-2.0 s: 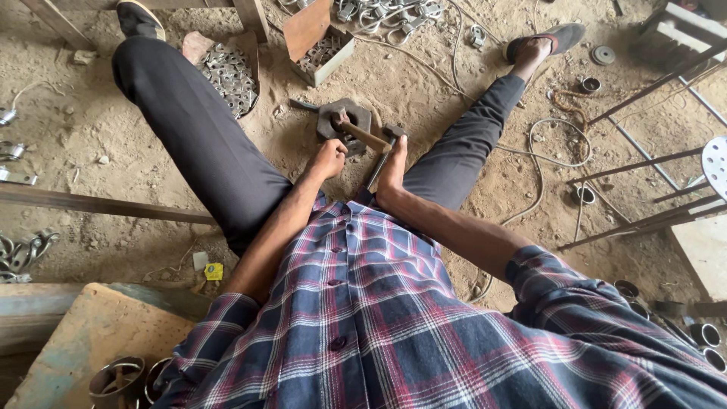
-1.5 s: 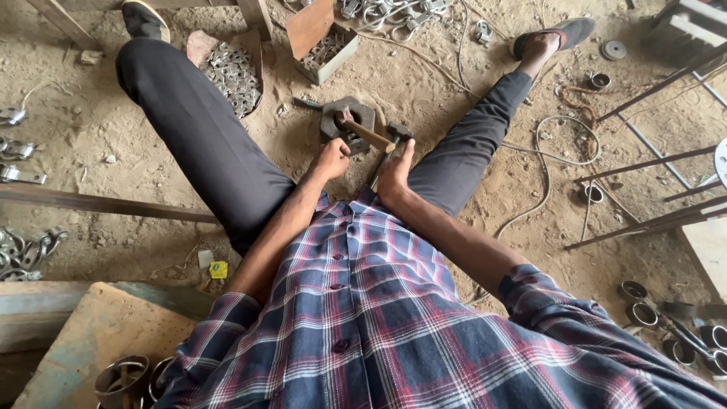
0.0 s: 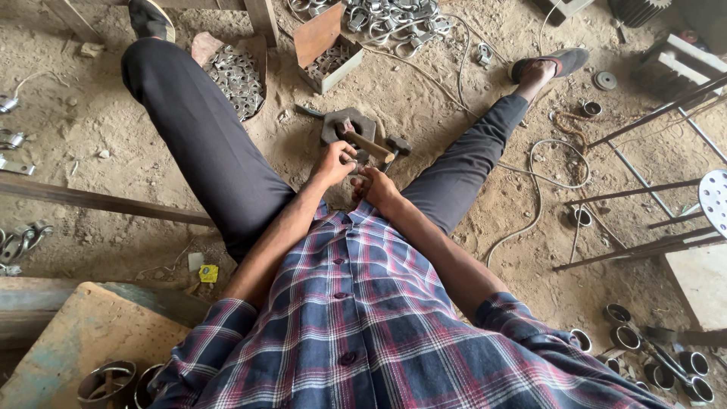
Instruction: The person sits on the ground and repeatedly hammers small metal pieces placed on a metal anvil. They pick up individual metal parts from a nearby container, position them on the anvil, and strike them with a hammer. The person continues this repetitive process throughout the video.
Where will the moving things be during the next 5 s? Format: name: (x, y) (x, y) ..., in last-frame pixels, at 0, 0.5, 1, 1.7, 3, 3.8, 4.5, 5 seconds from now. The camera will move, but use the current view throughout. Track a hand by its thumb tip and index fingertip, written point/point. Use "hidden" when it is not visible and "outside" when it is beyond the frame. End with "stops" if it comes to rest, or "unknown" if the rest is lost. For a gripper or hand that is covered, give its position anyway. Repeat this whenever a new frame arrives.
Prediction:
wooden-handled hammer: (361, 141) (361, 141) (361, 141) (361, 141) (353, 134) (350, 121) (347, 119) (368, 122)
small metal plate with hole: (354, 161) (353, 168) (355, 168) (351, 164) (327, 147) (314, 115) (317, 104) (319, 102)
left hand: (353, 165)/(353, 154) (351, 164)/(352, 156) (352, 164)/(353, 157) (359, 173)/(357, 153) (337, 153)/(321, 148) (325, 130)/(310, 120) (328, 122)/(316, 109) (331, 122)/(320, 107)
right hand: (367, 167)/(358, 170) (370, 171)/(361, 173) (371, 171)/(361, 168) (374, 170)/(362, 169) (360, 152)/(354, 144) (359, 147)/(354, 122) (353, 135)/(363, 139) (371, 140)/(378, 151)

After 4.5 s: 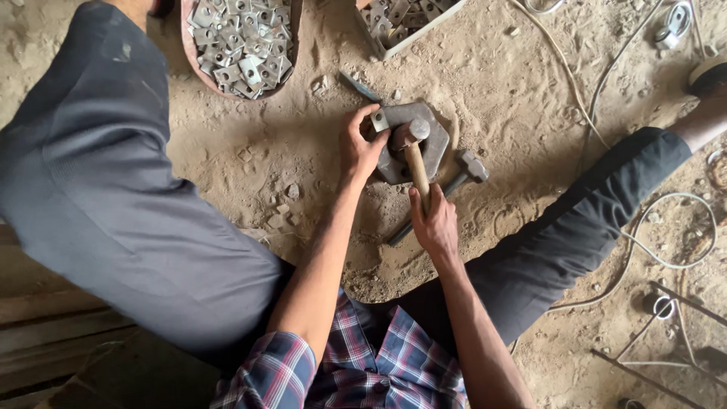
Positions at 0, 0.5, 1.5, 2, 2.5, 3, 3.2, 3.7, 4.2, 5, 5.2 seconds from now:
wooden-handled hammer: (415, 155) (445, 162) (432, 153) (424, 150) (426, 110) (401, 127) (406, 130) (423, 120) (426, 123) (486, 91) (515, 102)
left hand: (388, 131)/(377, 107) (392, 139)/(384, 113) (382, 137)/(360, 114) (366, 137)/(362, 121) (365, 140)/(363, 126) stops
right hand: (412, 192)/(426, 188) (435, 200)/(439, 211) (428, 191)/(441, 158) (423, 187)/(431, 155) (417, 152)/(426, 123) (401, 171)/(404, 135) (402, 171)/(412, 136) (417, 162)/(427, 130) (421, 161)/(413, 131) (452, 157)/(477, 123) (455, 158)/(482, 131)

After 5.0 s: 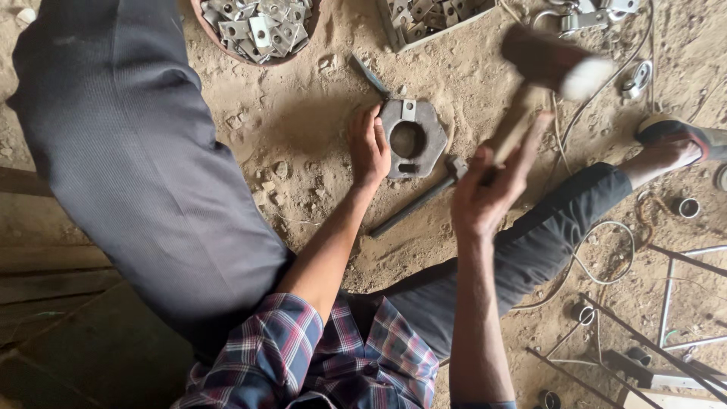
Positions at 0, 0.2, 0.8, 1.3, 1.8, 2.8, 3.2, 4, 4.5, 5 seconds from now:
wooden-handled hammer: (532, 93) (562, 111) (432, 120) (483, 97) (428, 112) (434, 145) (451, 145) (430, 116) (468, 108) (502, 121)
left hand: (379, 119)/(378, 103) (378, 119)/(378, 104) (383, 119)/(384, 101) (384, 116)/(385, 99) (382, 118)/(370, 90) (389, 123)/(406, 102) (384, 125)/(405, 107) (388, 134)/(392, 91) stops
right hand: (483, 152)/(520, 123) (490, 153)/(532, 132) (419, 160)/(441, 126) (460, 146)/(488, 117) (413, 159)/(435, 123) (424, 183)/(443, 153) (432, 184)/(457, 157) (420, 166)/(438, 129) (453, 150)/(480, 121) (468, 158)/(499, 135)

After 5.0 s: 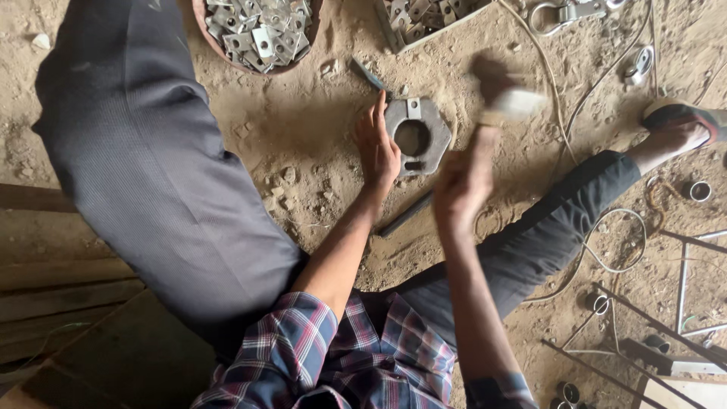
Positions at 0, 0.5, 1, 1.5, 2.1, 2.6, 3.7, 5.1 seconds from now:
wooden-handled hammer: (492, 116) (434, 121) (437, 132) (438, 150) (436, 150) (537, 118) (434, 117) (428, 116)
left hand: (385, 134)/(380, 95) (388, 131)/(400, 99) (394, 126)/(411, 102) (394, 132)/(411, 114) (385, 126)/(398, 95) (379, 128)/(378, 91) (374, 127)/(378, 93) (379, 132)/(378, 98)
right hand: (462, 155)/(491, 130) (424, 167)/(445, 130) (425, 175)/(445, 141) (428, 192)/(449, 158) (425, 191)/(444, 159) (486, 163)/(531, 145) (426, 160)/(454, 132) (419, 166)/(439, 128)

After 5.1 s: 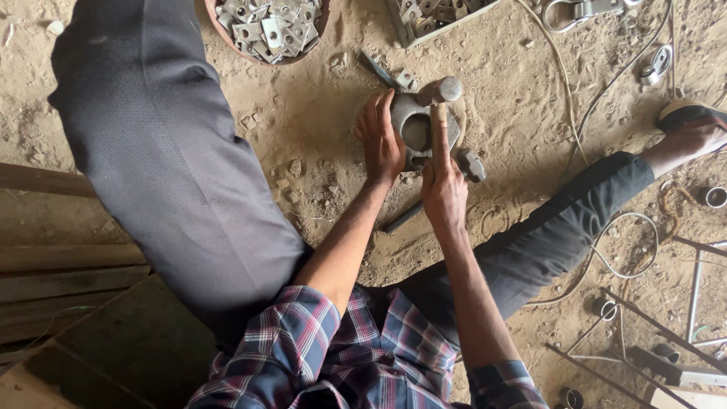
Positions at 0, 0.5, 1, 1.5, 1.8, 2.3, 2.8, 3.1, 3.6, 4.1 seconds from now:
wooden-handled hammer: (438, 111) (447, 135) (451, 134) (451, 134) (450, 134) (470, 127) (434, 111) (430, 115) (446, 141) (447, 148)
small metal plate with hole: (404, 80) (420, 82) (425, 82) (428, 105) (419, 109) (411, 106) (411, 106) (407, 104) (400, 86) outside
left hand: (390, 128)/(389, 93) (405, 86)/(387, 76) (402, 84)/(394, 83) (415, 117)/(409, 109) (414, 126)/(414, 79) (402, 130)/(401, 86) (388, 119)/(382, 74) (410, 124)/(400, 84) (407, 100)/(398, 72) outside
right hand: (429, 162)/(449, 124) (434, 180)/(458, 144) (437, 183)/(462, 146) (435, 181)/(462, 145) (434, 182)/(460, 147) (451, 171)/(476, 144) (423, 159)/(444, 125) (423, 166)/(441, 130) (432, 190)/(453, 149) (434, 192)/(456, 156)

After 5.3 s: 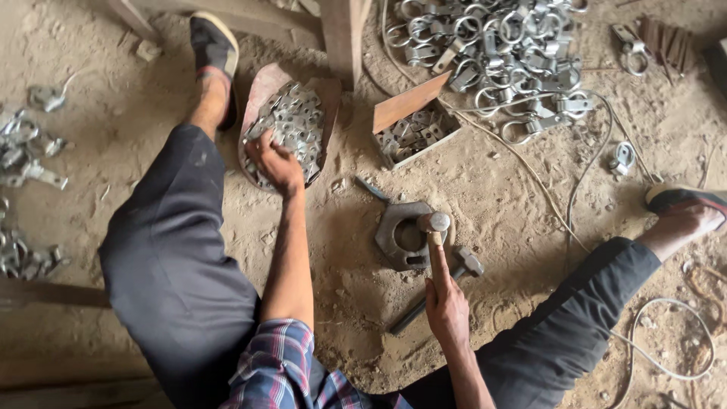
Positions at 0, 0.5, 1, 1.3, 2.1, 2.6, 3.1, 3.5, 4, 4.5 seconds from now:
wooden-handled hammer: (435, 240) (434, 239) (441, 235) (440, 233) (471, 210) (409, 209) (440, 192) (410, 214) (437, 229) (445, 241)
small metal plate with hole: hidden (259, 147) (378, 170) (405, 204) (395, 202) (395, 202) (395, 202) (395, 202) (406, 202) (425, 209)
left hand: (278, 150)/(275, 132) (268, 139)/(256, 131) (376, 176)/(374, 163) (404, 205)/(405, 194) (370, 215)/(358, 191) (374, 216)/(357, 192) (371, 218)/(356, 190) (380, 217)/(381, 193) (408, 209)/(401, 197) (420, 199)/(422, 202)
right hand: (431, 281)/(446, 249) (427, 280)/(443, 249) (432, 277)/(449, 242) (434, 275)/(448, 241) (453, 251)/(478, 227) (413, 248)/(423, 216) (425, 239)/(446, 212) (412, 257)/(423, 224) (430, 270)/(444, 239) (438, 283)/(457, 252)

